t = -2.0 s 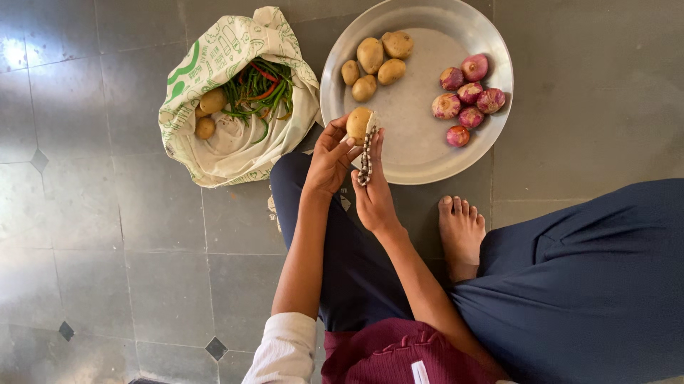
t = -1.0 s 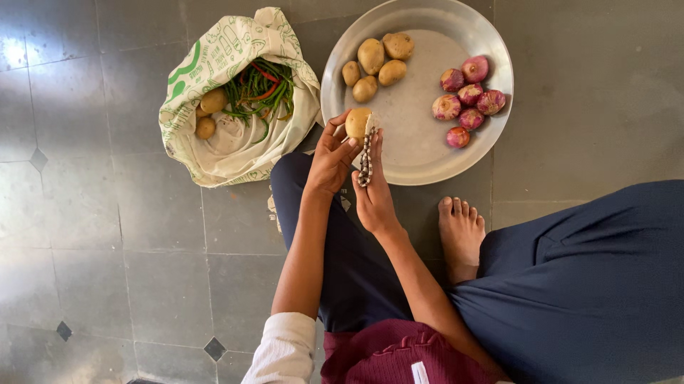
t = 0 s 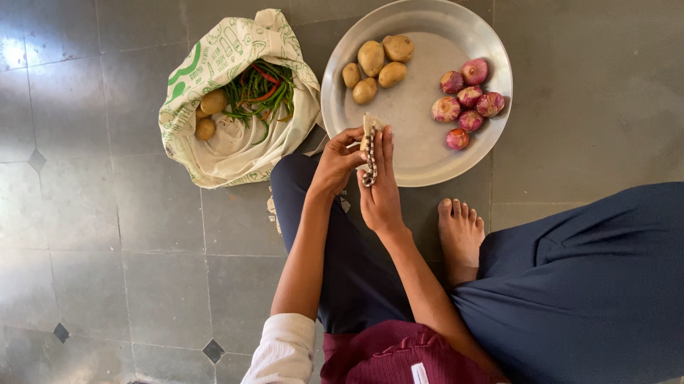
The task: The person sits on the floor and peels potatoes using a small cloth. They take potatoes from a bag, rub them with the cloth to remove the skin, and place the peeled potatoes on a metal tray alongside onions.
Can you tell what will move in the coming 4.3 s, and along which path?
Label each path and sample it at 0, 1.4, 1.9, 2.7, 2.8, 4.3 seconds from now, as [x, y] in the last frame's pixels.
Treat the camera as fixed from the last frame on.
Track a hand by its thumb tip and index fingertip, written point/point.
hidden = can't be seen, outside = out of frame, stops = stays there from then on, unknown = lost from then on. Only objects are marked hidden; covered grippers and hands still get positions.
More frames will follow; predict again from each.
small oval potato: [363, 146] [355, 143] [368, 152] [370, 146] [370, 147] [352, 130]
small checkered cloth: [370, 151] [363, 152] [375, 148] [380, 148] [380, 148] [353, 156]
left hand: [368, 153]/[367, 132] [359, 144]/[365, 132] [367, 159]/[372, 139] [363, 150]/[370, 130] [364, 153]/[371, 131] [342, 135]/[349, 122]
right hand: [361, 167]/[379, 132] [356, 169]/[368, 134] [367, 162]/[382, 130] [370, 164]/[389, 131] [370, 164]/[390, 131] [348, 174]/[356, 139]

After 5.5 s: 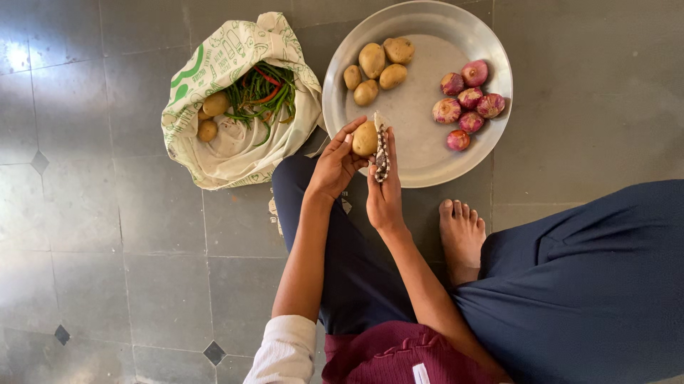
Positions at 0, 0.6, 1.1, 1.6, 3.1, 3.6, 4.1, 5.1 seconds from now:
small oval potato: [366, 139] [372, 147] [370, 148] [355, 145] [356, 144] [365, 153] stops
small checkered cloth: [382, 149] [383, 149] [376, 150] [361, 153] [362, 153] [371, 150] stops
left hand: [349, 133]/[364, 119] [368, 146]/[378, 135] [367, 147]/[378, 136] [355, 143]/[361, 124] [353, 140]/[362, 126] [361, 146]/[371, 134] stops
right hand: [374, 163]/[390, 133] [375, 165]/[391, 133] [368, 167]/[381, 134] [356, 172]/[369, 135] [356, 170]/[374, 135] [364, 165]/[383, 131] stops

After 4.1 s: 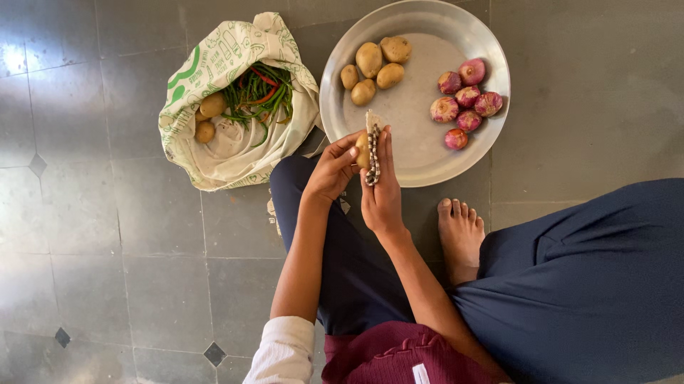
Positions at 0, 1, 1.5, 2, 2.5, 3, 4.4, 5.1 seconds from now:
small oval potato: [363, 150] [363, 149] [352, 132] [351, 142] [362, 151] [363, 149] hidden [351, 131]
small checkered cloth: [373, 149] [373, 150] [360, 155] [358, 156] [368, 152] [374, 149] [354, 157] [351, 158]
left hand: [357, 147]/[368, 133] [358, 148]/[367, 131] [346, 136]/[354, 119] [349, 140]/[359, 127] [362, 151]/[371, 138] [355, 148]/[367, 131] [353, 147]/[359, 130] [340, 137]/[347, 126]
right hand: [365, 167]/[385, 133] [365, 168]/[384, 134] [353, 173]/[369, 136] [349, 175]/[366, 137] [362, 169]/[381, 133] [365, 168]/[386, 133] [349, 176]/[364, 139] [345, 178]/[358, 140]

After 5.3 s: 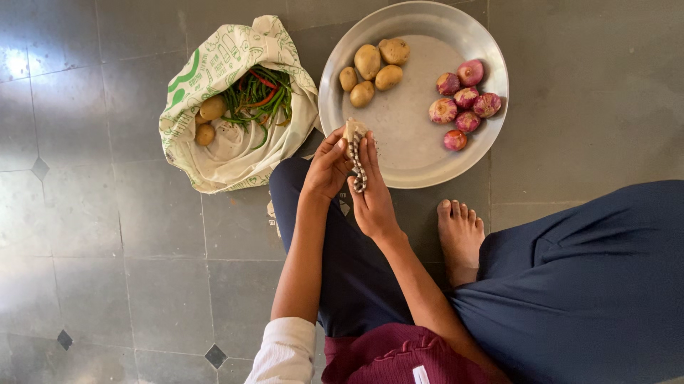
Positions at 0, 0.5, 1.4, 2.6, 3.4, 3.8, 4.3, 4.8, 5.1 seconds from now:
small oval potato: [351, 137] [361, 156] [354, 146] [354, 132] [364, 150] [354, 133] [350, 126] [364, 142] [354, 130]
small checkered cloth: [357, 157] [370, 153] [363, 154] [351, 159] [375, 150] [362, 155] [356, 157] [377, 149] [364, 153]
left hand: [341, 139]/[352, 127] [356, 152]/[365, 138] [347, 141]/[358, 128] [348, 140]/[356, 126] [358, 149]/[368, 133] [353, 143]/[354, 122] [336, 131]/[345, 122] [354, 142]/[362, 126] [346, 135]/[355, 116]
right hand: [351, 175]/[366, 138] [362, 171]/[382, 135] [357, 172]/[374, 135] [349, 176]/[357, 141] [367, 168]/[384, 134] [357, 172]/[372, 136] [351, 175]/[361, 139] [369, 166]/[386, 133] [359, 171]/[373, 137]

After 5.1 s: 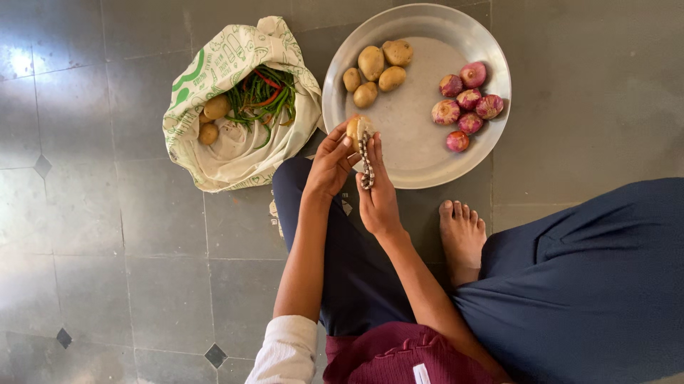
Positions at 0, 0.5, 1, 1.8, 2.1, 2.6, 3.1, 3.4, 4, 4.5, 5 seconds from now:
small oval potato: [356, 131] [369, 147] [345, 123] [342, 102] [341, 106] [353, 101] stops
small checkered cloth: [366, 154] [381, 148] [359, 163] [359, 170] [362, 172] [368, 174] [366, 170] [364, 166] [367, 164] [368, 167] [393, 154]
oblong potato: [216, 107] [216, 107] [216, 107] [216, 107] [216, 107] [216, 107] [215, 107] [223, 103] [231, 100] [254, 115] [387, 138]
left hand: [348, 136]/[356, 118] [362, 152]/[371, 131] [336, 123]/[343, 112] [349, 111]/[341, 87] [354, 111]/[333, 86] [280, 121]/[260, 102] [230, 119]/[193, 98] [242, 108]/[212, 102] [244, 112]/[213, 95] [263, 123]/[245, 100] [368, 128]/[384, 115]
right hand: [360, 171]/[374, 138] [373, 164]/[390, 134] [356, 175]/[358, 150] [359, 182]/[360, 156] [361, 184]/[361, 160] [366, 184]/[365, 160] [362, 179]/[365, 155] [361, 175]/[363, 153] [364, 174]/[366, 152] [366, 174]/[367, 152] [386, 165]/[398, 138]

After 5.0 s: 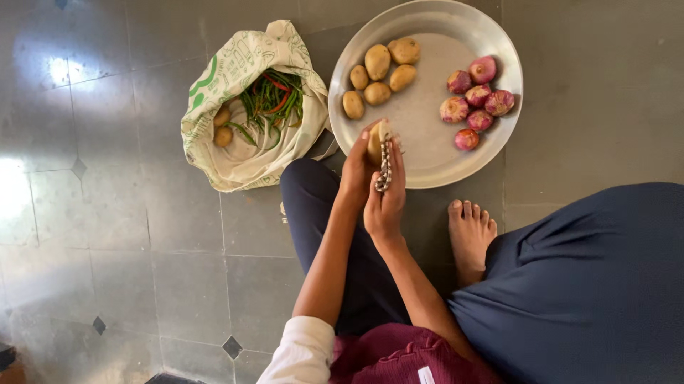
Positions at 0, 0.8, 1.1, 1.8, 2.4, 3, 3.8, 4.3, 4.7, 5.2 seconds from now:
small checkered cloth: [385, 158] [383, 147] [373, 153] [377, 154] [386, 150] [380, 153] [370, 155] [376, 155] [386, 151] [367, 156]
oblong potato: [376, 143] [365, 135] [356, 134] [367, 148] [372, 154] [371, 146] [362, 145] [367, 143] [371, 150] [360, 138]
left hand: [365, 133]/[382, 120] [380, 144]/[380, 117] [374, 142]/[371, 115] [376, 142]/[379, 132] [381, 152]/[387, 140] [377, 142]/[386, 132] [366, 136]/[375, 128] [372, 138]/[382, 130] [378, 141]/[389, 134] [365, 133]/[372, 129]
right hand: [377, 169]/[390, 142] [374, 163]/[395, 131] [366, 169]/[381, 136] [369, 170]/[383, 137] [376, 165]/[397, 134] [370, 169]/[387, 136] [362, 172]/[378, 139] [368, 171]/[383, 138] [376, 168]/[394, 136] [360, 174]/[376, 140]

